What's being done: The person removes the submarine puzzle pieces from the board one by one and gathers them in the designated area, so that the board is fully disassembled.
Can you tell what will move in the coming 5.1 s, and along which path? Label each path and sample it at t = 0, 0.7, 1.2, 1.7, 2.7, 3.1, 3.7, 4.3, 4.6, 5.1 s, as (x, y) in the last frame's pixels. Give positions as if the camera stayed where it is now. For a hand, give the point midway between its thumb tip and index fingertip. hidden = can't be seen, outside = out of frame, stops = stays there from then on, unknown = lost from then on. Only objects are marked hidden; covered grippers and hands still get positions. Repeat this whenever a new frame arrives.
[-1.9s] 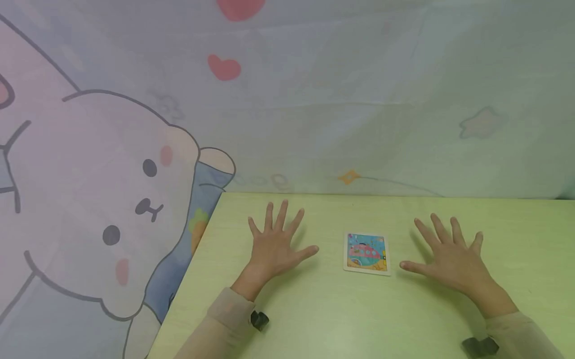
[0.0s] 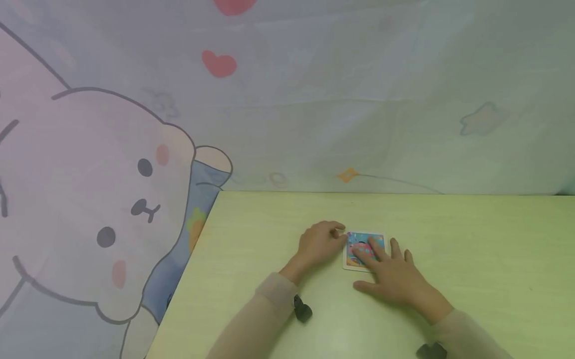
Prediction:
blue corner puzzle piece with purple spot: (353, 237) (352, 238) (353, 237) (356, 236) (301, 233) stops
left hand: (340, 230) (344, 233) (344, 232) (345, 230) (297, 227) (294, 228) (296, 226) (324, 233) (337, 239) (346, 243)

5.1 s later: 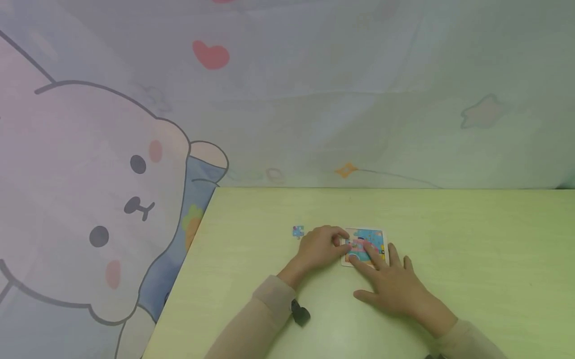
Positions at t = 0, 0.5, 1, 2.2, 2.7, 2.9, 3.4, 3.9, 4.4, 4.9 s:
pink and blue edge puzzle piece: (354, 245) (354, 245) (355, 242) (328, 243) (302, 246) (301, 247) stops
left hand: (344, 239) (344, 239) (344, 238) (319, 237) (296, 239) (294, 238) (292, 237) (302, 235) (325, 241) (341, 247)

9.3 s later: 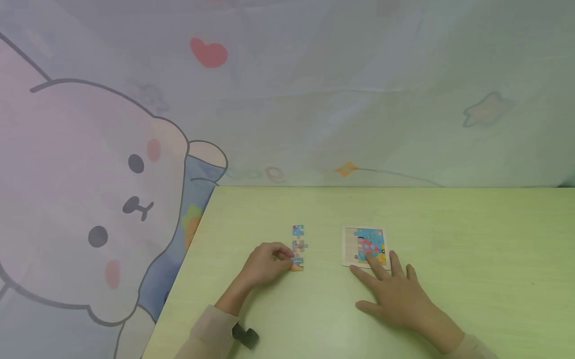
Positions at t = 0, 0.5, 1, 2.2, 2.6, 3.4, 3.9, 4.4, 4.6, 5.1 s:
blue edge puzzle piece with two tabs: (364, 233) (364, 233) (364, 233) (364, 233) (365, 226) (365, 226) (365, 225) (350, 223) (338, 221) (322, 224)
left hand: (291, 255) (292, 253) (303, 242) (351, 226) (352, 226) (351, 225) (351, 222) (337, 220) (327, 219) (310, 221)

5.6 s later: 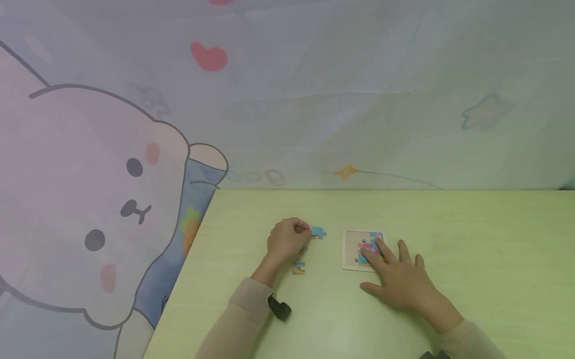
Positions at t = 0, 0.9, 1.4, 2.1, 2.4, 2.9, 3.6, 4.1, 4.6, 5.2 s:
pink puzzle piece: (365, 246) (365, 246) (365, 246) (366, 250) (366, 250) (365, 249) (353, 248) (320, 251) stops
left hand: (306, 228) (336, 236) (356, 241) (358, 246) (358, 246) (356, 243) (346, 240) (317, 241) (312, 244) (311, 242)

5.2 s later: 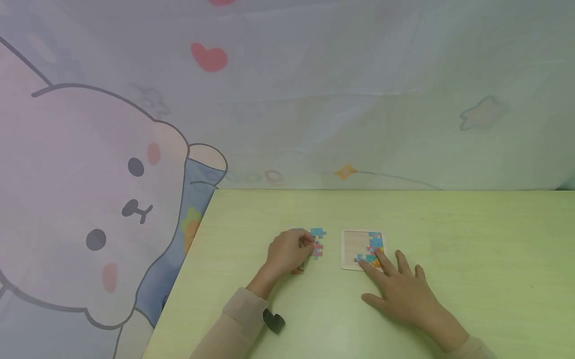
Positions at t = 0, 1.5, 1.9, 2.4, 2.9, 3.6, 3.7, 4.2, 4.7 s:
blue puzzle piece with orange edge: (363, 258) (363, 258) (366, 259) (360, 256) (331, 252) (318, 265) (318, 266) (318, 268) hidden
left hand: (311, 240) (353, 254) (352, 251) (346, 247) (321, 243) (309, 255) (308, 257) (309, 250) (335, 241)

